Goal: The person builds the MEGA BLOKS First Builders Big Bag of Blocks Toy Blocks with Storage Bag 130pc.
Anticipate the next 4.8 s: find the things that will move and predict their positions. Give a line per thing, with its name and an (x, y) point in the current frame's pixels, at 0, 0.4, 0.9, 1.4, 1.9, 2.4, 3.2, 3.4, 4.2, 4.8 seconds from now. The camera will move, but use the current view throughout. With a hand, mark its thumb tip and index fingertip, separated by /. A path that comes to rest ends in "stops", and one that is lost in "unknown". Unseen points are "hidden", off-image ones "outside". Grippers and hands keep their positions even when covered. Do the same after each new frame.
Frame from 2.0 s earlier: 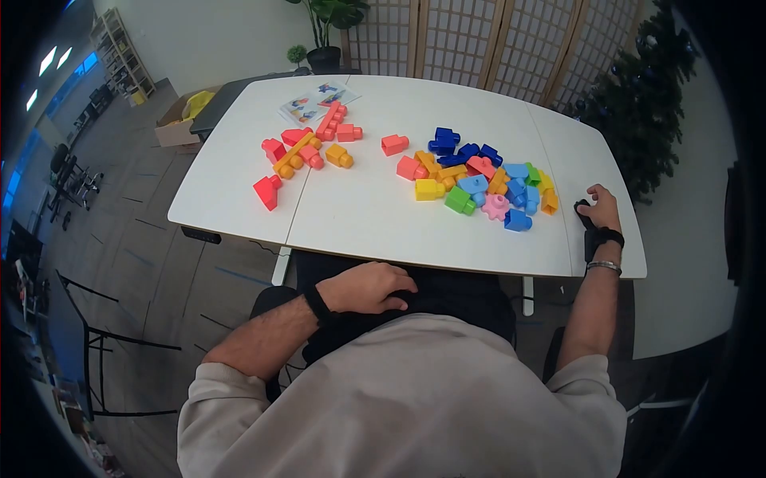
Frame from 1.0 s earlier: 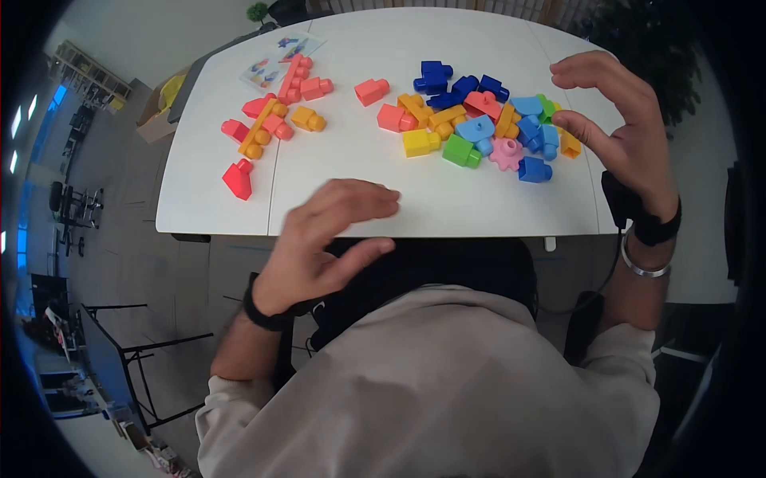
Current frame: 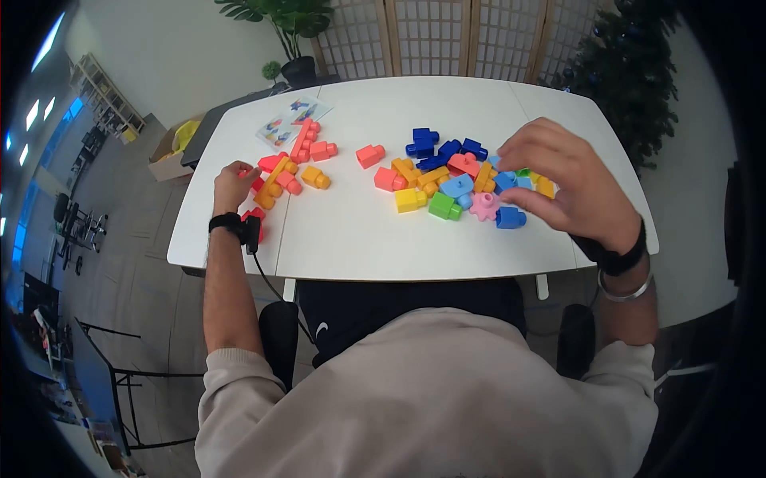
red two-stud block: (254, 182) (333, 188) (380, 238) stops
red sloped block: (255, 223) (255, 223) (255, 223) (253, 224) (294, 186) (422, 211) (414, 234) stops
red sloped block: (270, 163) (270, 163) (270, 163) (270, 163) (270, 163) (270, 163) (272, 163) (269, 163) (303, 213) (342, 242)
left hand: (257, 166)/(249, 168) (324, 202)/(327, 169) (369, 241)/(379, 210) (256, 226)/(243, 197) (314, 209)/(281, 150) (393, 230)/(373, 179) (263, 168)/(278, 150) (262, 167)/(276, 151) (292, 223)/(299, 191) (343, 260)/(338, 228)
right hand: (509, 192)/(512, 168) (439, 210)/(438, 184) (432, 219)/(425, 192) (442, 202)/(436, 176) (422, 216)/(418, 183) (422, 223)/(412, 189) (419, 242)/(405, 210) (427, 227)/(412, 183) (444, 220)/(433, 180) (420, 247)/(408, 217)

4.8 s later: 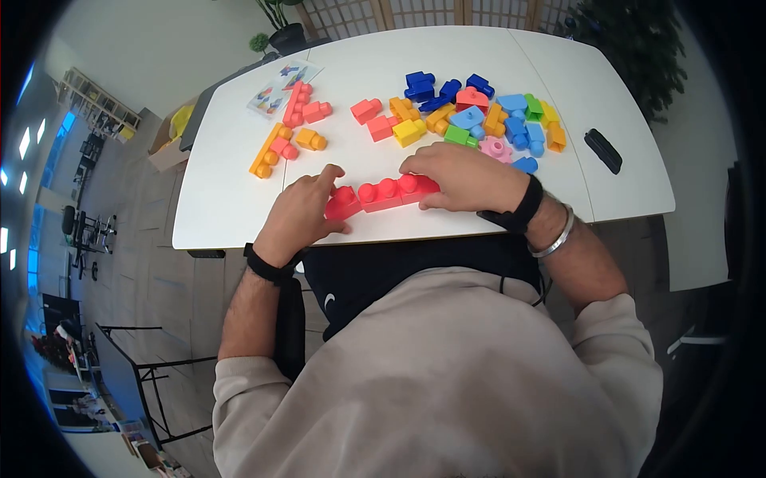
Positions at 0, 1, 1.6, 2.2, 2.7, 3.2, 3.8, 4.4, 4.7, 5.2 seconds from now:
red sloped block: (342, 203) (354, 194) (355, 191) (346, 200) stops
long coral four-stud block: (297, 104) (297, 104) (297, 104) (297, 104) (298, 98) (291, 92) (373, 149) (379, 178) (381, 185) (381, 185)
left hand: (344, 223)/(336, 189) (368, 206)/(367, 175) (370, 205)/(369, 175) (320, 157)/(305, 137) (300, 116)/(302, 107) (282, 99)/(283, 98) (348, 175)/(335, 141) (351, 192)/(340, 170) (354, 198)/(346, 176) (351, 199)/(344, 174)
right hand: (425, 202)/(410, 170) (411, 196)/(406, 176) (408, 200)/(404, 173) (424, 164)/(428, 116) (447, 146)/(443, 103) (444, 146)/(442, 108) (412, 157)/(400, 117) (404, 189)/(408, 160) (409, 193)/(408, 167) (410, 192)/(409, 166)

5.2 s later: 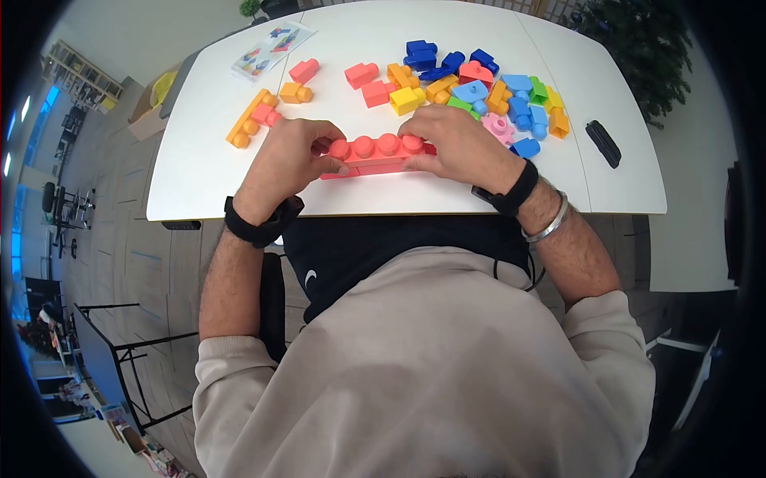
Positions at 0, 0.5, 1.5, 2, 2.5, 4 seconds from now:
red two-stud block: (378, 171) (376, 163) (368, 153) stops
red sloped block: (334, 174) (334, 167) (321, 153) stops
long coral four-stud block: (376, 153) (375, 146) (365, 135) stops
long flat orange four-stud block: (250, 118) (250, 118) (250, 118) (250, 108) (292, 79) (372, 165)
left hand: (342, 166)/(335, 139) (342, 156)/(335, 133) (306, 143)/(297, 105) (249, 132)/(236, 114) (264, 108)/(267, 75) (300, 121)/(302, 93)
right hand: (407, 163)/(408, 135) (406, 157)/(401, 121) (547, 52)/(556, 33) (519, 54)/(522, 30) (475, 85)/(470, 42) (409, 156)/(425, 141)

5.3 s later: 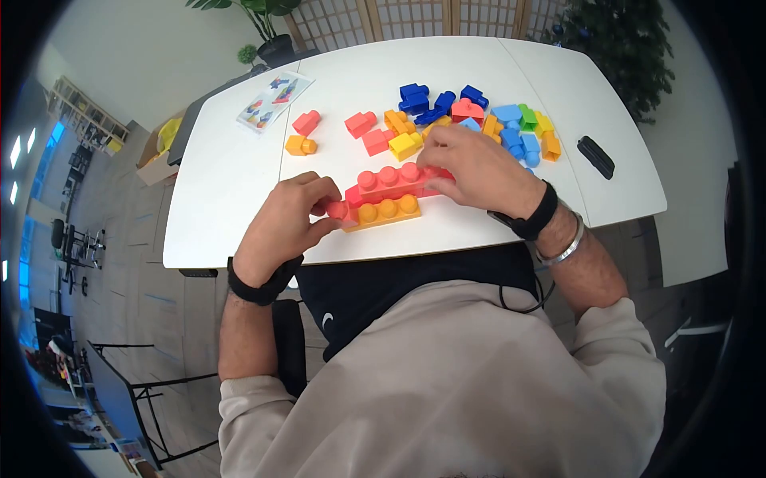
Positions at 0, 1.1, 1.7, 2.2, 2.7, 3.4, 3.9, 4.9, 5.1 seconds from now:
coral single-stud block: (341, 213) (349, 218) (352, 217) (356, 219) (360, 221) (361, 217) (362, 218) (367, 209) (367, 209)
coral single-stud block: (378, 141) (373, 143) (366, 129) (387, 209) stops
coral single-stud block: (360, 123) (360, 123) (360, 123) (360, 123) (360, 123) (355, 117) (402, 206) (411, 203) (411, 203)
coral single-stud block: (306, 122) (306, 122) (306, 122) (306, 122) (306, 122) (306, 122) (306, 122) (313, 125) (320, 114)
left hand: (339, 221)/(336, 200) (343, 224)/(341, 210) (341, 225)/(340, 211) (340, 228)/(341, 212) (333, 225)/(336, 216) stops
right hand: (428, 181)/(427, 163) (380, 145)/(367, 131) (368, 137)/(354, 126) (369, 234)/(362, 212) (355, 123)/(349, 104) (358, 122)/(346, 112) (390, 219)/(378, 203) (319, 135)/(291, 125) (322, 119)/(300, 108)

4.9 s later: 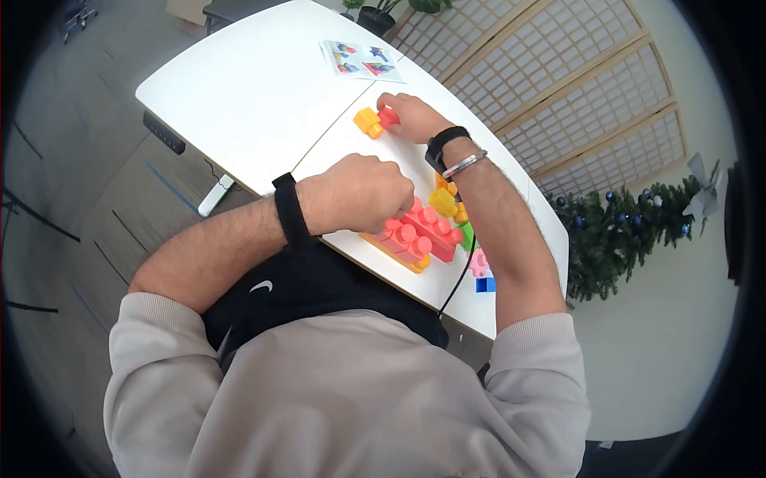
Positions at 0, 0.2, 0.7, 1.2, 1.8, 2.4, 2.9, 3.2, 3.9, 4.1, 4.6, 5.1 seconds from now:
coral single-stud block: (388, 117) (410, 120) (457, 254) (448, 261) stops
orange two-stud block: (466, 210) (466, 210) (466, 210) (466, 210) (466, 210) (460, 199) (439, 224) (448, 227) stops
orange two-stud block: (445, 184) (445, 184) (445, 184) (445, 184) (445, 184) (445, 184) (445, 184) (445, 184) (479, 190) (472, 240) (494, 253) (494, 253)
left hand: (376, 216)/(383, 211) (377, 217)/(383, 210) (373, 216)/(380, 209) (388, 226)/(403, 215) (401, 228)/(428, 203) (403, 235)/(428, 205) (404, 232)/(429, 192) (402, 231)/(428, 192) (402, 233)/(420, 191) (404, 179)/(413, 144) (452, 201)/(461, 173) (472, 241)/(487, 205)
right hand: (390, 130)/(378, 101) (414, 127)/(408, 101) (465, 264)/(468, 249) (452, 267)/(458, 266) (478, 225)/(487, 210) (457, 203)/(473, 191) (422, 241)/(436, 202) (436, 227)/(443, 187) (472, 206)/(472, 172) (457, 252)/(466, 205) (442, 256)/(457, 218) (487, 245)/(492, 226)

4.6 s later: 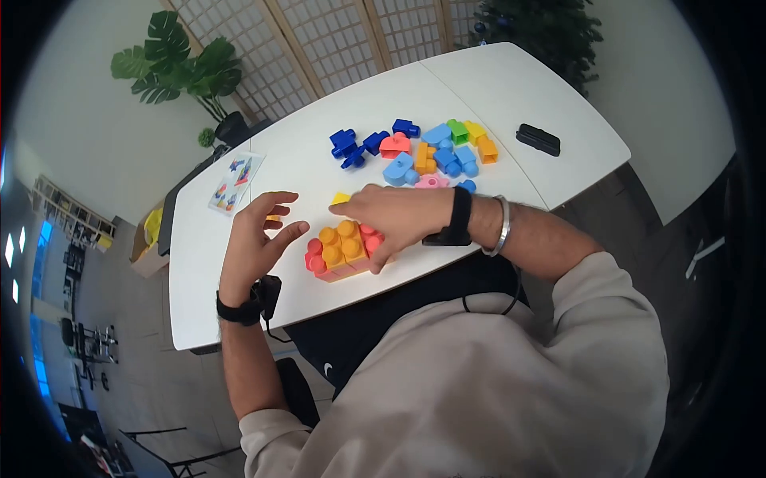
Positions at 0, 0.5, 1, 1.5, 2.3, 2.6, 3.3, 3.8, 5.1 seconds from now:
orange two-stud block: (425, 158) (417, 164) (392, 156) (341, 243) (350, 240) stops
orange single-stud block: (274, 217) (274, 217) (274, 217) (274, 217) (270, 221) (266, 224) (315, 253) (320, 240) (332, 255)
orange single-stud block: (487, 149) (487, 149) (487, 149) (487, 149) (488, 150) (486, 132) (375, 231) (379, 217) (389, 224)
left hand: (307, 224)/(295, 199) (330, 239)/(316, 201) (321, 238)/(308, 201) (320, 258)/(318, 240) (269, 234)/(268, 208) (263, 232)/(263, 212) (310, 268)/(301, 244) (316, 253)/(309, 232) (328, 213)/(336, 186)
right hand: (367, 245)/(349, 208) (425, 167)/(408, 152) (401, 171)/(385, 141) (341, 257)/(341, 239) (482, 146)/(488, 125) (484, 135)/(478, 114) (375, 242)/(362, 222) (381, 228)/(374, 207) (464, 136)/(464, 124)

